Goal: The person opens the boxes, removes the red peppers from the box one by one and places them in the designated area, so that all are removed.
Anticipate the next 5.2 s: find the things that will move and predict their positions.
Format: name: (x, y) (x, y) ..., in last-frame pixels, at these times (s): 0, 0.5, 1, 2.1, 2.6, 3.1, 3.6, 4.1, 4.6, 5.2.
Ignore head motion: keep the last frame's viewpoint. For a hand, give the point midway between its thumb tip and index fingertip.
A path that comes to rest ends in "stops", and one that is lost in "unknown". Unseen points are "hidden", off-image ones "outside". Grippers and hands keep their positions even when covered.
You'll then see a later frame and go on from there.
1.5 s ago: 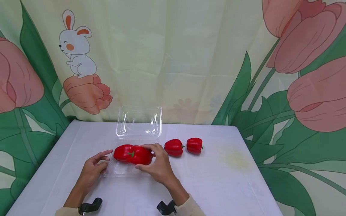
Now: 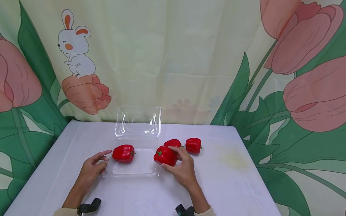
red bell pepper: (167, 156) (172, 160) (174, 162) stops
right hand: (167, 157) (173, 160) (175, 162) (173, 162) (173, 162) (173, 159) (165, 152) (153, 147) (139, 145) (129, 149)

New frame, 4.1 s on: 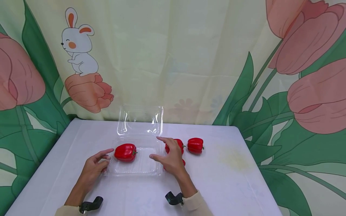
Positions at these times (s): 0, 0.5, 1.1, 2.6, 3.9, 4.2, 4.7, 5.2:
red bell pepper: (125, 152) (125, 152) (125, 152) (127, 151) (143, 143) (150, 142) (162, 142) (177, 143)
right hand: (155, 147) (141, 145) (130, 148) (126, 151) (142, 143) (150, 143) (162, 141) (178, 142)

